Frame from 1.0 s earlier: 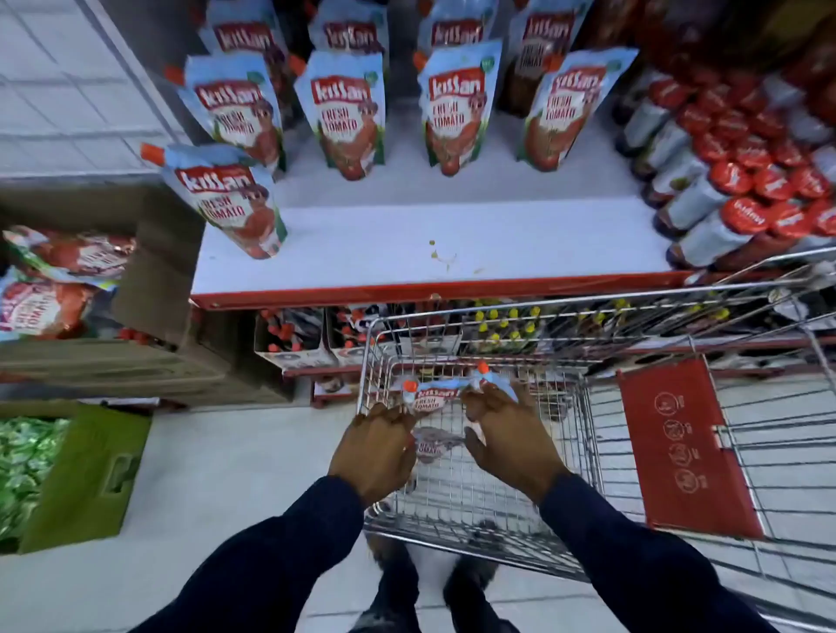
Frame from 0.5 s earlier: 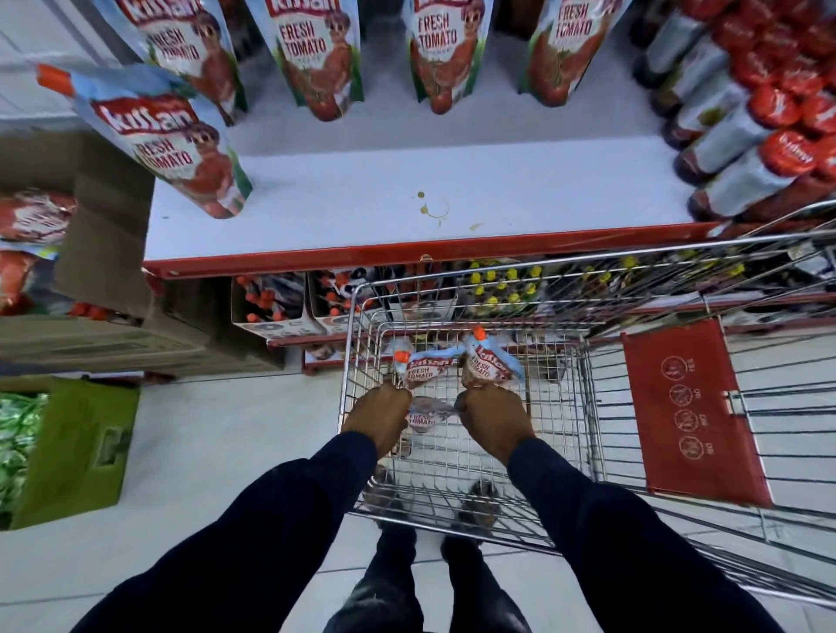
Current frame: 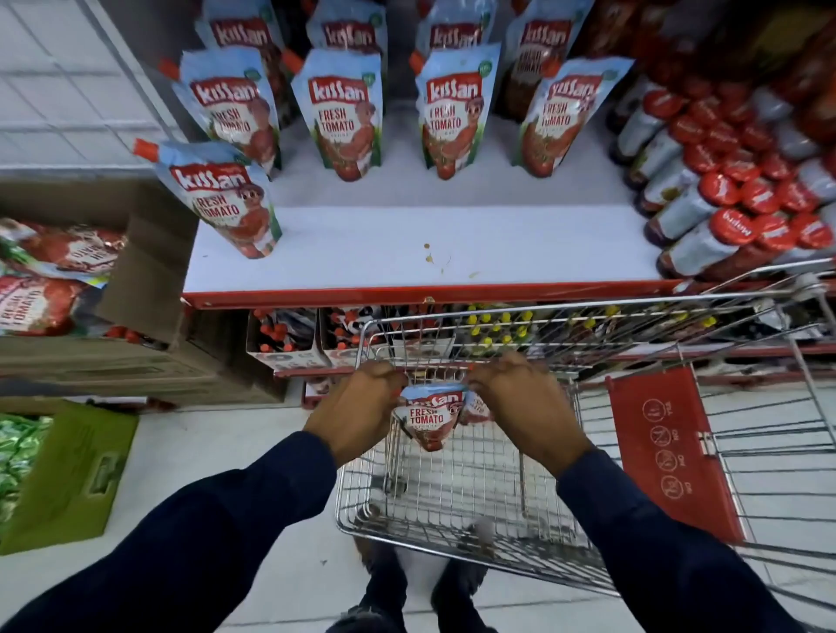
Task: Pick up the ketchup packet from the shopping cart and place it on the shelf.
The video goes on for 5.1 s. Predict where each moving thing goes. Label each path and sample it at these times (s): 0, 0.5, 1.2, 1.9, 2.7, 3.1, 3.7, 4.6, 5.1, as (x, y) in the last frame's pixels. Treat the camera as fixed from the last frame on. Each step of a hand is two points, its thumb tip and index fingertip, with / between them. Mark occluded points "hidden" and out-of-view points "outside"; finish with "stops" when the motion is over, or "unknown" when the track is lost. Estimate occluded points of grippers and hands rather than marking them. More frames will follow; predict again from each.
Kissan tomato ketchup pouch: (431, 415) (380, 273) (340, 193) (339, 204) (331, 194) stops
Kissan tomato ketchup pouch: (428, 396) (428, 396) (428, 396) (428, 396) (428, 396) (428, 396) (437, 398) (484, 212) (469, 194)
left hand: (387, 399)/(403, 389) (319, 229)/(329, 209) (291, 141)/(300, 120) (296, 161)/(298, 134) (402, 381)/(405, 324) (387, 409)/(411, 369) (398, 396)/(412, 389) (431, 176)/(448, 169) (426, 162)/(440, 150)
right hand: (486, 397)/(465, 377) (454, 219)/(432, 212) (391, 131)/(386, 137) (381, 149)/(374, 140) (455, 365)/(463, 318) (476, 402)/(452, 370) (480, 387)/(465, 387) (533, 167)/(531, 163) (518, 149)/(513, 146)

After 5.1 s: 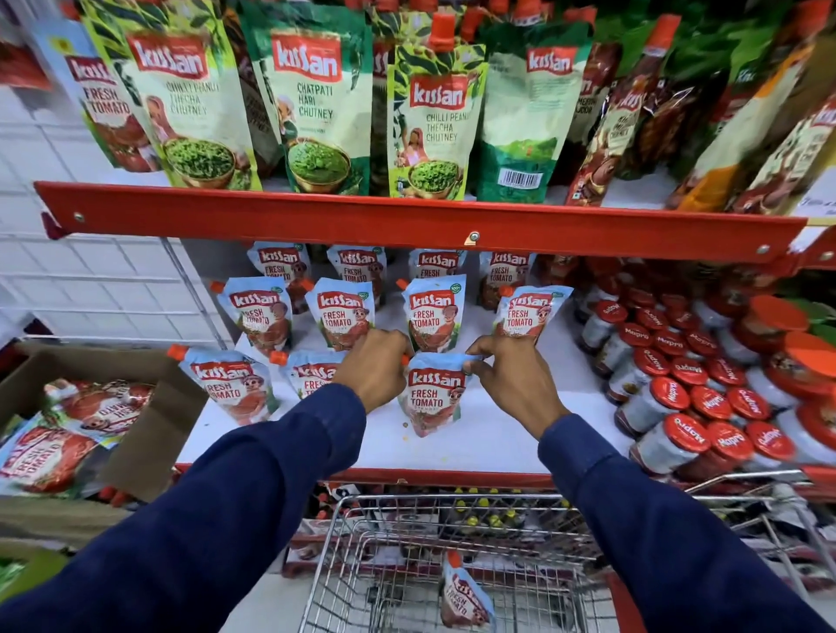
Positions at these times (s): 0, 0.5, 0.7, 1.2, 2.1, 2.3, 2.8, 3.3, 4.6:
Kissan tomato ketchup pouch: (464, 595) (464, 595) (464, 595) (464, 595) (465, 599) (470, 604) (520, 555) (563, 424) (543, 404)
left hand: (394, 367)/(408, 356) (399, 368)/(411, 358) (397, 373)/(414, 361) (413, 475)/(428, 407) (424, 572)/(462, 553) (439, 571)/(459, 567) (480, 537)/(501, 522) (538, 392)/(538, 396) (526, 380)/(527, 350)
right hand: (472, 360)/(469, 355) (474, 359)/(470, 356) (470, 367)/(469, 360) (468, 472)/(481, 400) (496, 616)/(497, 615) (508, 615)/(502, 619) (588, 532)/(578, 539) (630, 383)/(619, 390) (599, 371)/(588, 366)

